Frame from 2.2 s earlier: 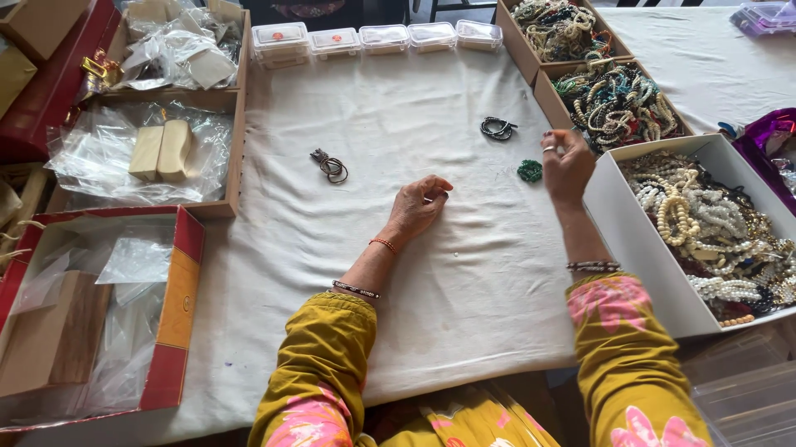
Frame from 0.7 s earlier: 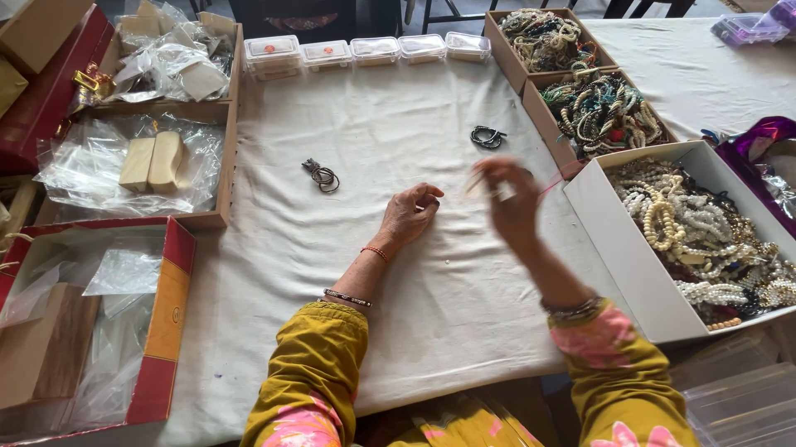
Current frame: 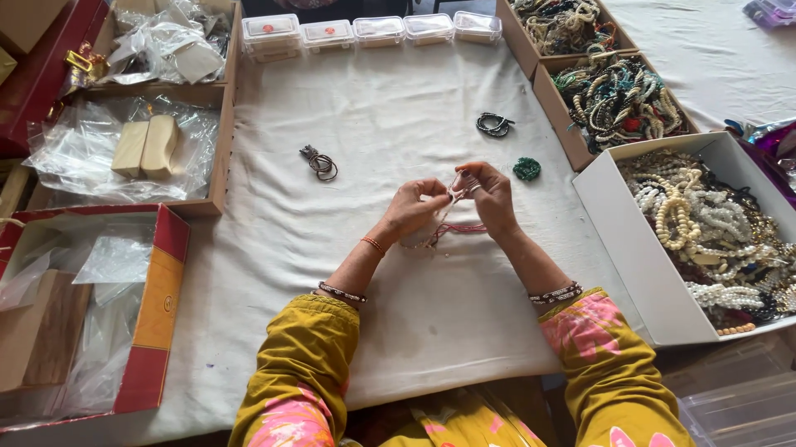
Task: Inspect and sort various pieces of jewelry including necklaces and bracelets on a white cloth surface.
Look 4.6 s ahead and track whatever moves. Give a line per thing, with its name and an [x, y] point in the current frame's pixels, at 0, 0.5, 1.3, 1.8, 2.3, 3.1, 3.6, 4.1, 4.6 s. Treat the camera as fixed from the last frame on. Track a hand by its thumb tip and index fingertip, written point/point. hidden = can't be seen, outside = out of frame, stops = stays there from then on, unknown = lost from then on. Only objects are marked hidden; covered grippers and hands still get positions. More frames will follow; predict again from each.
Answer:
pale pink pearl strand: [440, 214] [427, 163] [418, 174] [463, 190] [425, 158] [449, 187] [435, 163] [436, 160] [432, 167]
red bead strand: [460, 228] [474, 208] [453, 222] [460, 219] [453, 224] stops
left hand: [447, 199]/[446, 201] [374, 124]/[389, 136] [395, 142]/[403, 129] [449, 181]/[466, 187] [408, 141]/[412, 118] [450, 190]/[453, 195] [432, 164]/[439, 148] [430, 167]/[433, 142] [432, 166]/[441, 166]
right hand: [463, 175]/[457, 169] [470, 176]/[465, 173] [453, 186]/[454, 180] [474, 164]/[472, 158] [447, 189]/[449, 185] [457, 183]/[456, 172] [443, 193]/[446, 187] [454, 184]/[459, 179] [446, 190]/[443, 181]

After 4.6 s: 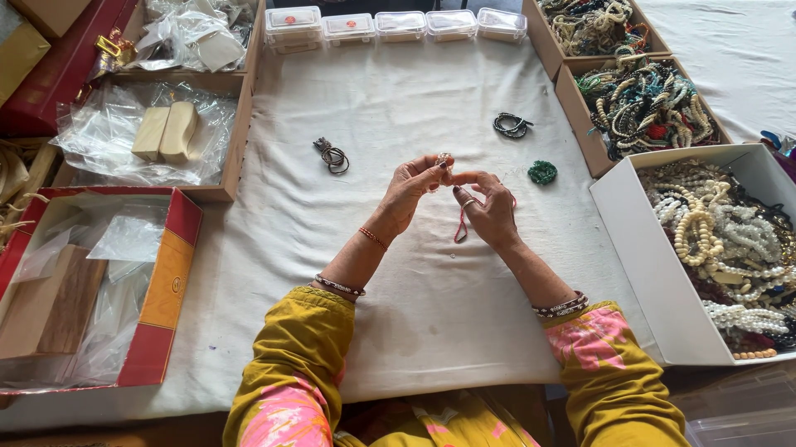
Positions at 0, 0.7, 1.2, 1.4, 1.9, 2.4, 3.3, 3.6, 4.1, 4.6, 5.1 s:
pale pink pearl strand: [443, 164] [461, 178] [450, 179] [456, 179] [412, 175] [420, 163] [432, 144] stops
red bead strand: [461, 223] [464, 219] [463, 225] [463, 223] [463, 216] [461, 215] [462, 215] [440, 204] [464, 189] [452, 180] [457, 189]
left hand: [442, 163]/[452, 164] [454, 188]/[454, 187] [446, 175]/[446, 180] [453, 180]/[454, 184] [417, 161]/[420, 163] [442, 126]/[440, 133] [459, 208]/[451, 205] [437, 182]/[434, 184] [448, 195]/[447, 192] [400, 155]/[405, 162] [422, 170]/[418, 188]
right hand: [456, 189]/[454, 179] [477, 172]/[471, 175] [458, 188]/[459, 179] [464, 181]/[466, 175] [471, 172]/[478, 170] [468, 174]/[473, 176] [472, 170]/[475, 174] [445, 196]/[444, 179] [479, 183]/[473, 170] [502, 167]/[502, 158] [497, 162]/[498, 157]

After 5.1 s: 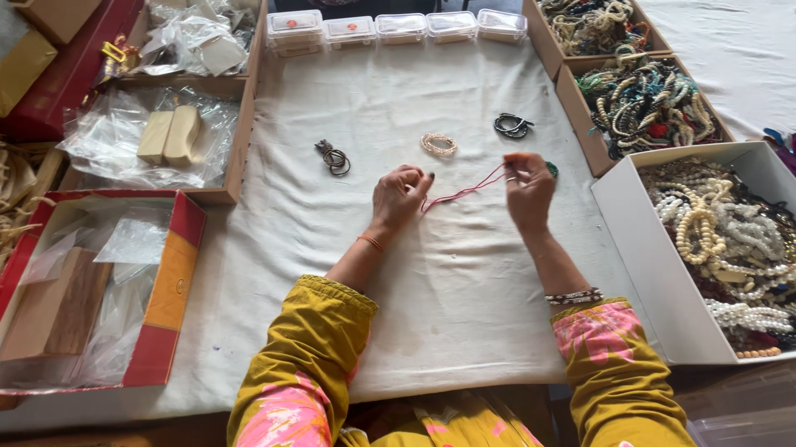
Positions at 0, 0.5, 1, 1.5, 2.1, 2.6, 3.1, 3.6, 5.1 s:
red bead strand: [466, 190] [457, 196] [464, 174] [421, 179] [452, 208] [483, 200] [423, 184] [480, 196] [457, 189]
left hand: [432, 172]/[427, 190] [453, 190]/[458, 195] [404, 149]/[415, 159] [381, 144]/[381, 132] [434, 178]/[440, 167] [476, 200]/[492, 201] [411, 152]/[411, 131] [459, 201]/[472, 197] [459, 194]/[458, 193]
right hand: [507, 163]/[508, 157] [480, 176]/[477, 172] [512, 169]/[511, 161] [467, 198]/[462, 199] [484, 188]/[482, 190] [490, 175]/[490, 168] [442, 210]/[442, 206] [492, 168]/[487, 165] [468, 185]/[467, 181]

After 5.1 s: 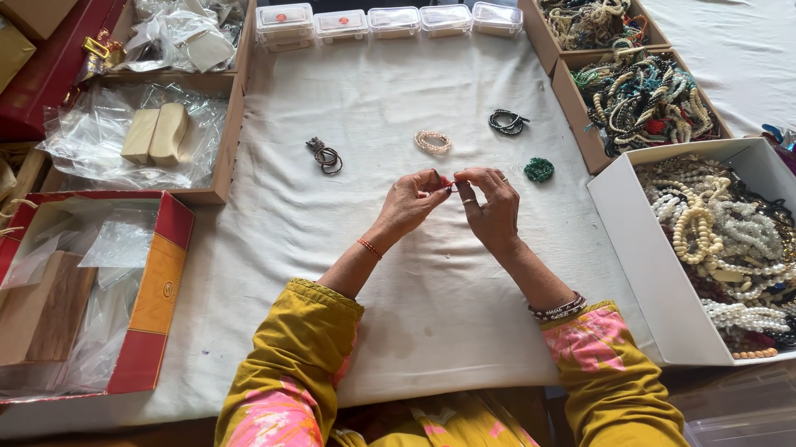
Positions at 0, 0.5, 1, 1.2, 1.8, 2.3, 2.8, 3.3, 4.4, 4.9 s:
left hand: [450, 190]/[449, 189] [448, 184]/[446, 180] [443, 185]/[443, 179] [438, 184]/[437, 177] [435, 180]/[440, 169] [446, 181]/[443, 199] [444, 184]/[445, 196] [442, 181]/[443, 187] [443, 188]/[440, 192] [446, 195]/[444, 189]
right hand: [459, 182]/[458, 177] [455, 183]/[455, 173] [448, 189]/[450, 182] [438, 199]/[441, 189] [455, 181]/[457, 177] [449, 189]/[448, 183] [446, 192]/[443, 188] [453, 183]/[444, 180] [449, 193]/[443, 190] [469, 182]/[464, 181]

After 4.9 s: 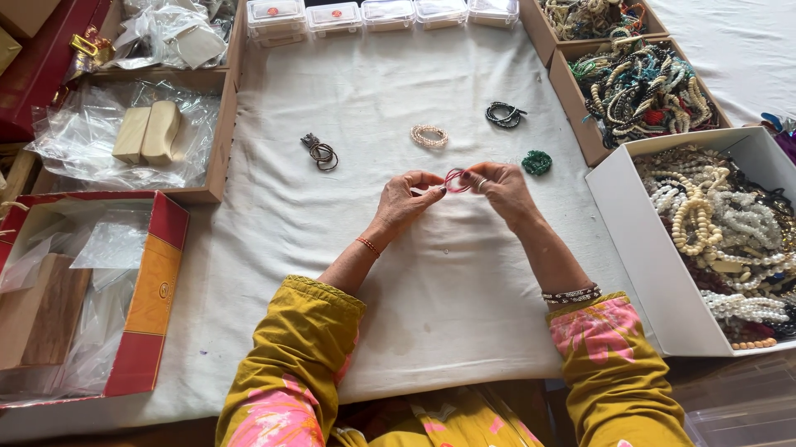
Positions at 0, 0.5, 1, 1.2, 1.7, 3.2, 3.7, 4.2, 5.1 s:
red bead strand: [456, 181] [497, 170] [498, 178] stops
black and cream twisted bead necklace: hidden hidden hidden hidden hidden hidden hidden [750, 145] [702, 158]
right hand: [466, 176]/[461, 176] [497, 172]/[505, 171] [528, 146]/[530, 148] [526, 150]/[527, 152] [526, 152]/[530, 144] unknown

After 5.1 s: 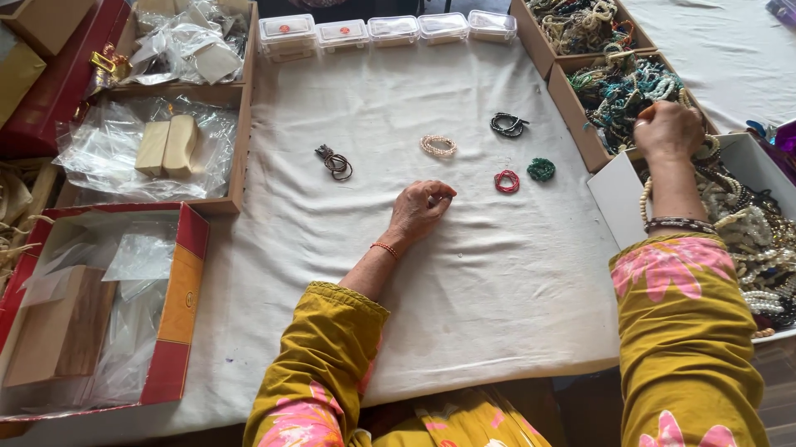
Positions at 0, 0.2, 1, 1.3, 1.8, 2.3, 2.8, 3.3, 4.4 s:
thin cream bead strand: hidden [671, 102] [660, 85] [515, 165] [491, 162] [443, 137] [405, 198] [499, 183] [432, 140]
left hand: [449, 198]/[453, 196] [450, 197]/[453, 195] [449, 197]/[452, 195] [449, 184]/[458, 190] [438, 179]/[446, 195] [366, 124]/[382, 119] [373, 127]/[374, 115] [460, 213]/[466, 214] [369, 124]/[374, 118]
right hand: [643, 127]/[645, 117] [693, 91]/[689, 82] outside [593, 94]/[576, 95] [541, 153]/[540, 151] [517, 166]/[515, 159] [444, 252]/[441, 247] [538, 150]/[537, 145] [504, 168]/[498, 167]

